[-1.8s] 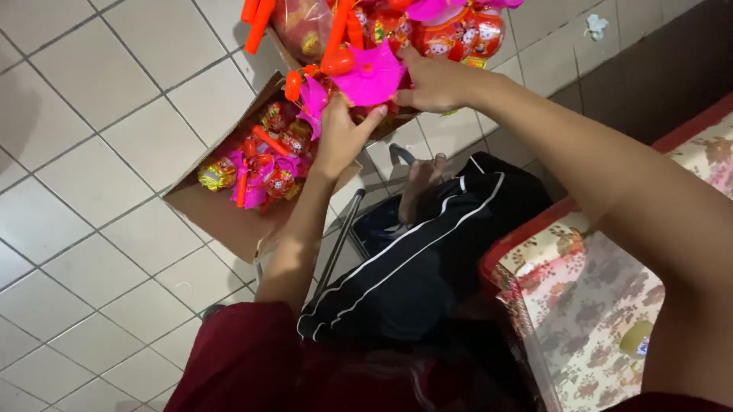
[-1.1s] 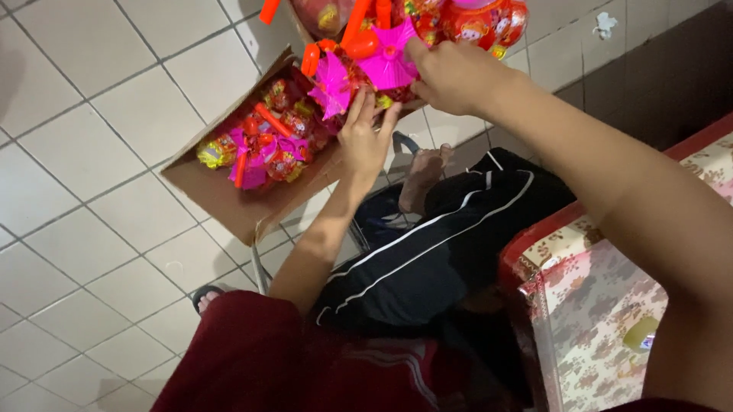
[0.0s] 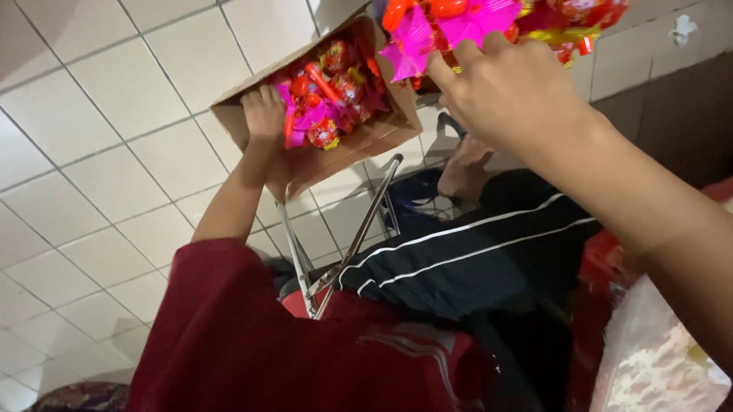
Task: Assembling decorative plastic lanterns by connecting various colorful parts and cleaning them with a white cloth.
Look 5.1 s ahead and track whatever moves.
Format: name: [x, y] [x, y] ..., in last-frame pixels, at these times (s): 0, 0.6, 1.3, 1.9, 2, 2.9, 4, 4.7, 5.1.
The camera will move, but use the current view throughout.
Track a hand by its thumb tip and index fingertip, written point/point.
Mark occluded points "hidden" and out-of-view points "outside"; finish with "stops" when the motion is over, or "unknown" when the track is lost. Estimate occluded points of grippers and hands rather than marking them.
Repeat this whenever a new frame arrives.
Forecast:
red plastic lantern with pink roof and gold tassel: [481, 21] [549, 73] hidden hidden hidden hidden hidden hidden hidden
red plastic lantern with pink roof and gold tassel: [278, 105] [336, 180] hidden outside outside outside outside stops
orange tube lantern handle: [289, 126] [368, 205] outside outside outside outside outside outside outside
left hand: [273, 98]/[269, 90] [319, 205]/[326, 107] unknown
right hand: [449, 93]/[444, 50] [551, 164]/[580, 98] outside outside outside outside outside outside outside

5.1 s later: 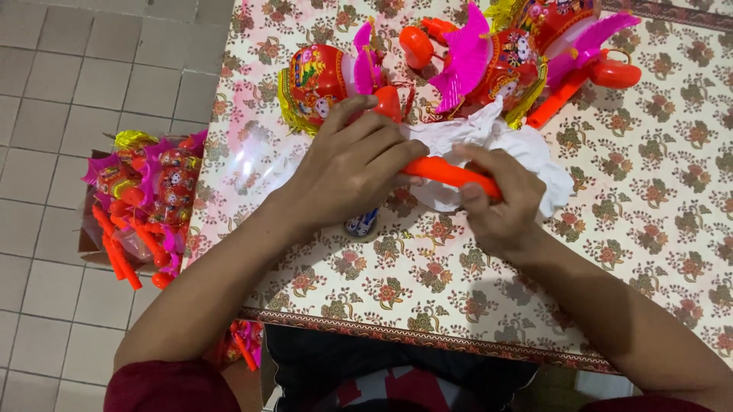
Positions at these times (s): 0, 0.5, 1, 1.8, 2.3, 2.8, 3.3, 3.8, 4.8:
orange tube lantern handle: [451, 175] [448, 172] [442, 171] [435, 173] [431, 171] [434, 173] [460, 167] [447, 185] [397, 165]
small orange handle cap: hidden [399, 155] [398, 152] [402, 158] [402, 158] [402, 159] [402, 159] [416, 181] hidden
blue and white AA battery: [355, 219] [355, 219] [355, 219] [355, 219] [355, 219] [355, 219] hidden hidden [396, 209]
left hand: [428, 162]/[421, 148] [412, 149]/[413, 143] [401, 145]/[402, 141] [412, 156]/[409, 143] [410, 163]/[394, 149] [404, 160]/[400, 148] [401, 179]/[420, 158] [443, 206]/[450, 151] [393, 176]/[406, 160]
right hand: [470, 188]/[459, 150] [446, 180]/[464, 162] [439, 180]/[457, 163] [447, 188]/[435, 154] [436, 177]/[442, 164] [436, 186]/[438, 157] [468, 181]/[476, 157] [442, 197]/[465, 184] [402, 243]/[390, 229]

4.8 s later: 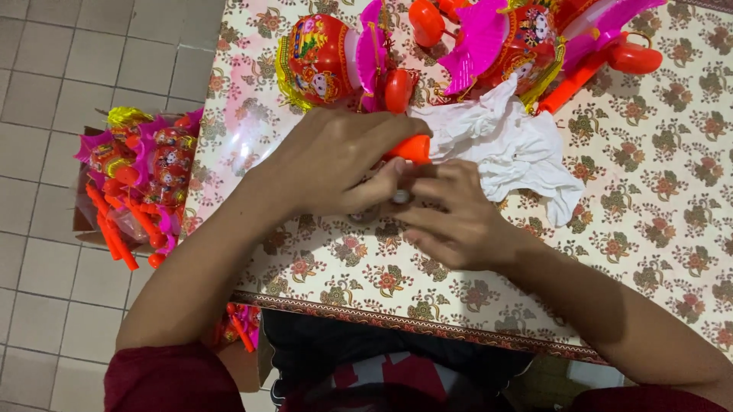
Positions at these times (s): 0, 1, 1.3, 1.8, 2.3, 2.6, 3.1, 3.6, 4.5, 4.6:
orange tube lantern handle: [405, 149] [406, 178] [393, 186] [389, 181] [408, 174] [411, 183] [396, 161] stops
small orange handle cap: hidden [429, 152] [429, 152] [429, 152] [429, 152] [429, 152] [429, 152] [423, 152] [434, 166] [437, 166]
blue and white AA battery: [401, 196] [433, 179] hidden hidden hidden hidden hidden hidden hidden hidden
blue and white AA battery: [377, 206] [377, 206] [377, 206] [420, 197] [466, 186] [446, 205] [419, 169] hidden hidden hidden
left hand: [403, 160]/[414, 144] [403, 203]/[421, 184] [395, 201]/[402, 194] [384, 194]/[394, 180] [411, 185]/[401, 177] [420, 198]/[422, 178] [419, 188]/[411, 166] [413, 169]/[396, 161] [405, 181]/[407, 164] [403, 179]/[407, 159]
right hand: [406, 231]/[395, 216] [428, 217]/[421, 186] [421, 218]/[411, 194] [379, 223]/[380, 216] [473, 197]/[491, 194] [439, 214]/[457, 227] [462, 180]/[456, 177] [424, 159]/[412, 149] [433, 173]/[429, 159] [434, 174]/[433, 156]

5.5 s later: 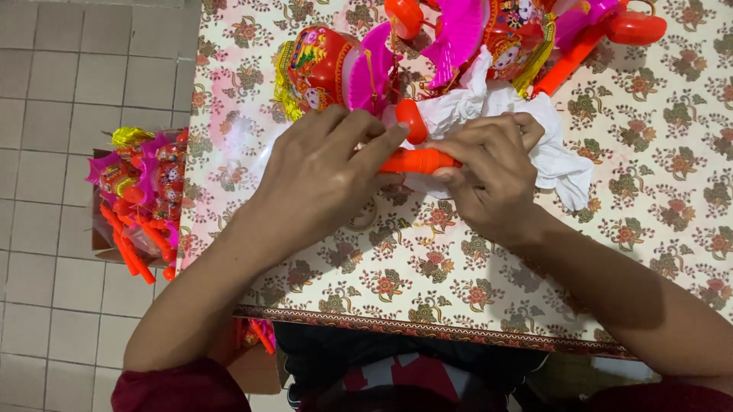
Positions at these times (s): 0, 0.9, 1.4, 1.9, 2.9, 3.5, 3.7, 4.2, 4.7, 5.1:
orange tube lantern handle: [392, 161] [400, 164] [399, 168] [390, 176] [374, 175] [378, 194] [374, 183] [378, 178] [392, 192] [377, 184]
small orange handle cap: [438, 161] [445, 164] [435, 170] [426, 174] [421, 177] [416, 192] [417, 185] [426, 177] [418, 192] [424, 185]
left hand: [382, 161]/[401, 127] [412, 184]/[398, 149] [389, 170]/[396, 162] [396, 159]/[377, 196] [402, 194]/[402, 185] [385, 182]/[375, 223] [404, 201]/[393, 206] [402, 195]/[400, 176] [399, 191]/[374, 226] [399, 202]/[398, 190]
right hand: [441, 171]/[435, 139] [443, 175]/[438, 145] [430, 176]/[434, 153] [430, 174]/[433, 162] [434, 171]/[432, 178] [419, 191]/[417, 203] [429, 186]/[422, 186] [418, 192]/[422, 166] [417, 194]/[421, 196] [416, 197]/[419, 172]

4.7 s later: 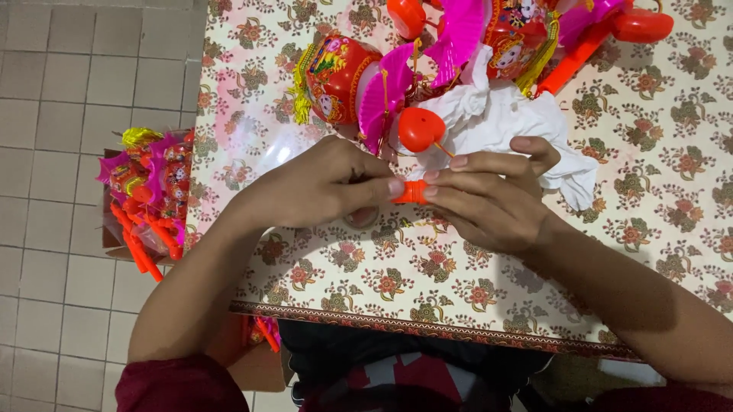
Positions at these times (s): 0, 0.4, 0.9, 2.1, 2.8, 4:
orange tube lantern handle: [395, 192] [380, 184] [373, 206] [386, 182] [386, 182] [426, 184]
small orange handle cap: [421, 192] [427, 185] [415, 201] [435, 183] [435, 182] [455, 184]
left hand: [402, 191]/[377, 226] [402, 202]/[401, 190] [387, 182]/[378, 231] [402, 210]/[393, 178] [414, 199]/[380, 197] [429, 174]/[410, 188]
right hand: [420, 194]/[424, 196] [419, 197]/[422, 173] [424, 206]/[420, 206] [419, 197]/[424, 170] [425, 197]/[431, 173] [450, 184]/[435, 169]

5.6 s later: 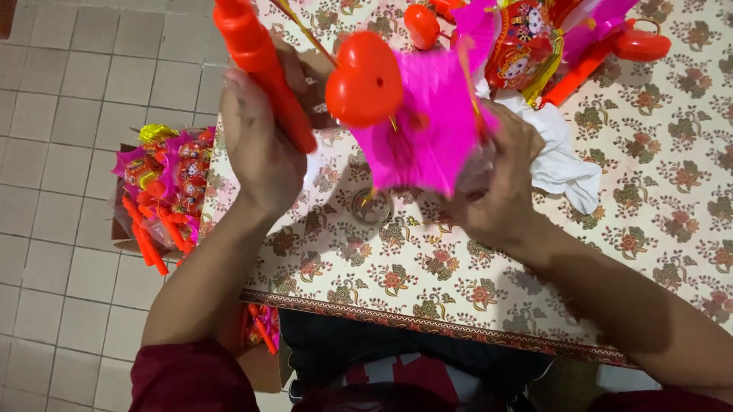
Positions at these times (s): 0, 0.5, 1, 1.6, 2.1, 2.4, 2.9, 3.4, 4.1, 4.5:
red plastic lantern with pink roof and gold tassel: [435, 132] [471, 134] [453, 132] [450, 131] [450, 131] [454, 130] [436, 122] [448, 147] stops
orange tube lantern handle: [275, 92] [331, 61] [352, 71] [349, 100] [350, 88] [350, 79] [328, 75] [393, 139] [409, 176] [410, 156]
small orange handle cap: [233, 14] [347, 11] [370, 21] [373, 31] [369, 31] [385, 47] [367, 61] [430, 135] [454, 178] [440, 156]
left hand: [239, 76]/[303, 82] [335, 71]/[345, 79] [345, 86]/[367, 100] [337, 106]/[364, 110] [337, 78]/[373, 105] [352, 87]/[360, 64] [346, 78]/[331, 60] [397, 136]/[391, 131] [409, 173]/[421, 168] [408, 166]/[399, 152]
right hand: [442, 158]/[452, 100] [491, 166]/[479, 109] [462, 168]/[475, 108] [451, 169]/[470, 115] [449, 168]/[471, 121] [437, 171]/[483, 94] [431, 172]/[469, 91] [462, 171]/[481, 130] [447, 198]/[461, 162] [459, 187]/[492, 137]

